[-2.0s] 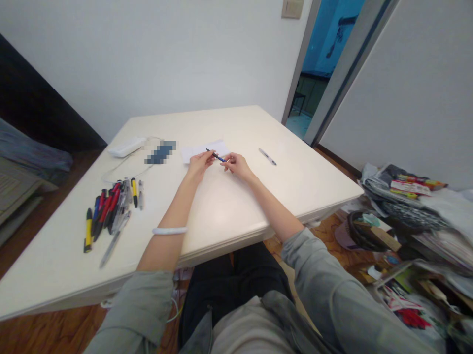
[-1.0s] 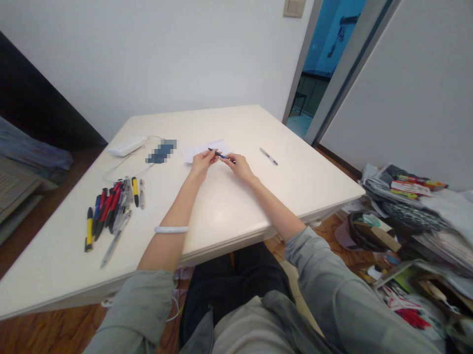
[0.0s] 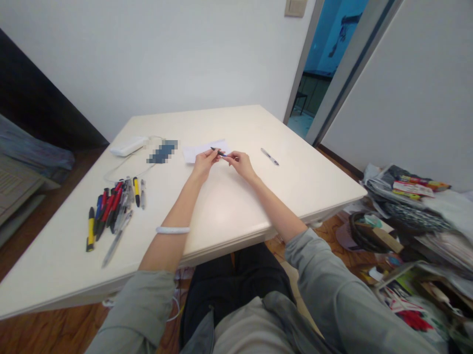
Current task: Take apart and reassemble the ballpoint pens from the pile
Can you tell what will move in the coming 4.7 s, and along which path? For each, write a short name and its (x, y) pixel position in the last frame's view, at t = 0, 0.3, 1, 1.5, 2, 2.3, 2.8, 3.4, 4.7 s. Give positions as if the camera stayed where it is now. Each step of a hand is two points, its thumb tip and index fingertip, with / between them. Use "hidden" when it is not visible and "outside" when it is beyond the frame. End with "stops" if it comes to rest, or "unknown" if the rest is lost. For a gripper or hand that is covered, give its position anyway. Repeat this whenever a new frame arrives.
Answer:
blue ballpoint pen with black grip: (223, 155) (224, 156) (223, 155) (224, 157) (222, 156) (222, 156) (221, 154) (221, 154) (236, 163)
left hand: (222, 148)/(221, 151) (221, 147)/(220, 151) (221, 148)/(220, 151) (220, 149)/(219, 151) (219, 148)/(218, 151) (219, 147)/(218, 150) (218, 146)/(217, 149) (216, 147)/(215, 150) (206, 169)/(204, 170)
right hand: (222, 156)/(225, 162) (218, 156)/(224, 159) (221, 153)/(224, 161) (217, 159)/(223, 162) (219, 157)/(221, 166) (220, 153)/(223, 166) (220, 155)/(220, 163) (225, 153)/(227, 155) (249, 150)/(243, 158)

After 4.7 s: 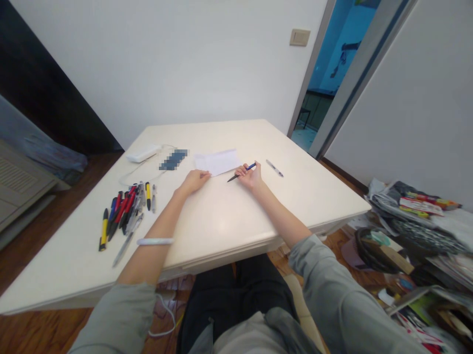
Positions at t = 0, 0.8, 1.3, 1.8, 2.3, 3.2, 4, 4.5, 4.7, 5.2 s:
blue ballpoint pen with black grip: (242, 172) (238, 164) (238, 163) (238, 161) (236, 162) (236, 163) (231, 164) (227, 160) stops
white sheet of paper: (217, 162) (220, 170) stops
left hand: (213, 177)/(211, 178) (217, 183)/(216, 178) (218, 184)/(218, 179) (218, 183)/(218, 179) (217, 184)/(218, 179) (218, 183)/(218, 179) (219, 172)/(217, 170) (217, 166)/(214, 169) stops
right hand: (255, 161)/(250, 167) (243, 150)/(235, 158) (228, 162)/(232, 162) (222, 162)/(227, 166) (225, 165)/(229, 167) (227, 167)/(228, 167) (218, 157)/(222, 167) (232, 147)/(219, 162) (232, 147)/(219, 162) (236, 149)/(222, 161)

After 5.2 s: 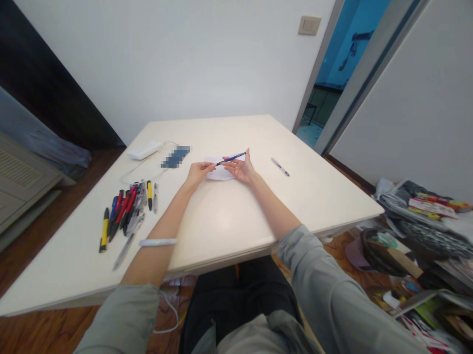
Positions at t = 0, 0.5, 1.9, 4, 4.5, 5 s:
blue ballpoint pen with black grip: (231, 158) (225, 169) (282, 162) (289, 163) stops
white sheet of paper: (226, 169) (226, 169) (237, 166) stops
left hand: (219, 164)/(216, 167) (215, 164)/(213, 167) (231, 177)/(232, 174) (170, 182)/(167, 180) unknown
right hand: (240, 146)/(226, 159) (223, 167)/(224, 168) (282, 162)/(276, 161) (224, 168)/(221, 168) stops

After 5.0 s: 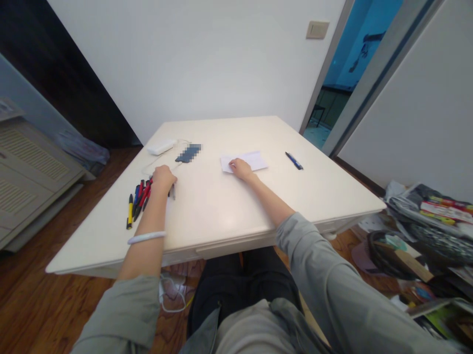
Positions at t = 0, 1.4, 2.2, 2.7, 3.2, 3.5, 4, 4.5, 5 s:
clear ballpoint pen: hidden (228, 170) (229, 170) (229, 172) (228, 170) (235, 157) (237, 162) stops
right hand: (231, 165)/(229, 165) (222, 166)/(225, 162) (223, 166)/(223, 168) (223, 167)/(222, 167) (223, 168)/(222, 173) (229, 160)/(229, 162) (232, 157)/(234, 161) (232, 158)/(234, 160) (230, 160)/(233, 164)

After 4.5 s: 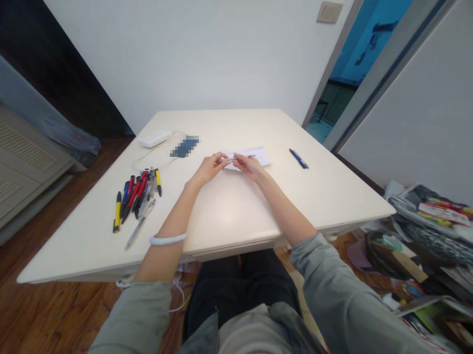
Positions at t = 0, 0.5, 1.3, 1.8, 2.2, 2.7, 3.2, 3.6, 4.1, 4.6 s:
clear ballpoint pen: (239, 158) (239, 160) (239, 159) (238, 157) (235, 160) (237, 164) (233, 166) (229, 165) stops
left hand: (232, 160)/(227, 163) (228, 164)/(225, 172) (232, 165)/(228, 165) (231, 160)/(221, 172) (228, 162)/(224, 165) (228, 163)/(228, 164) (227, 163)/(226, 167) (220, 165)/(220, 167) stops
right hand: (233, 154)/(234, 156) (230, 156)/(234, 161) (233, 154)/(236, 157) (229, 153)/(234, 159) (235, 155)/(234, 157) (236, 161)/(239, 167) (232, 168)/(236, 174) (232, 167)/(232, 172) (229, 164)/(229, 170) (228, 167)/(230, 168)

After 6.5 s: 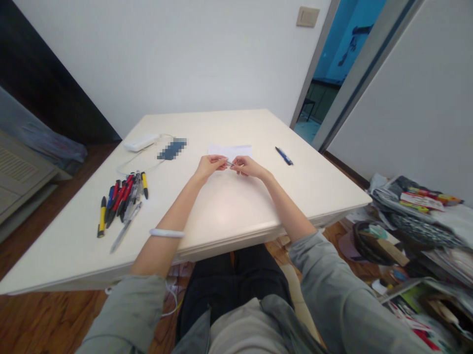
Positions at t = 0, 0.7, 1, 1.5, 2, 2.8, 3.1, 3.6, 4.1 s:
white sheet of paper: (230, 153) (230, 153) (225, 153) (218, 153) (218, 153) (218, 153) (218, 153) (210, 155) (207, 155)
clear ballpoint pen: (231, 164) (239, 161) (235, 162) (233, 162) (238, 159) (251, 164) (253, 163) stops
left hand: (232, 158)/(226, 160) (237, 152)/(234, 161) (231, 153)/(228, 163) (227, 152)/(224, 162) (235, 148)/(234, 151) (235, 147)/(232, 154) (238, 158)/(235, 161) (240, 159)/(235, 163) (243, 156)/(240, 160)
right hand: (228, 169)/(234, 168) (237, 165)/(243, 164) (236, 163)/(238, 169) (230, 166)/(235, 164) (232, 157)/(233, 163) (244, 160)/(245, 163) (247, 159)/(247, 161) stops

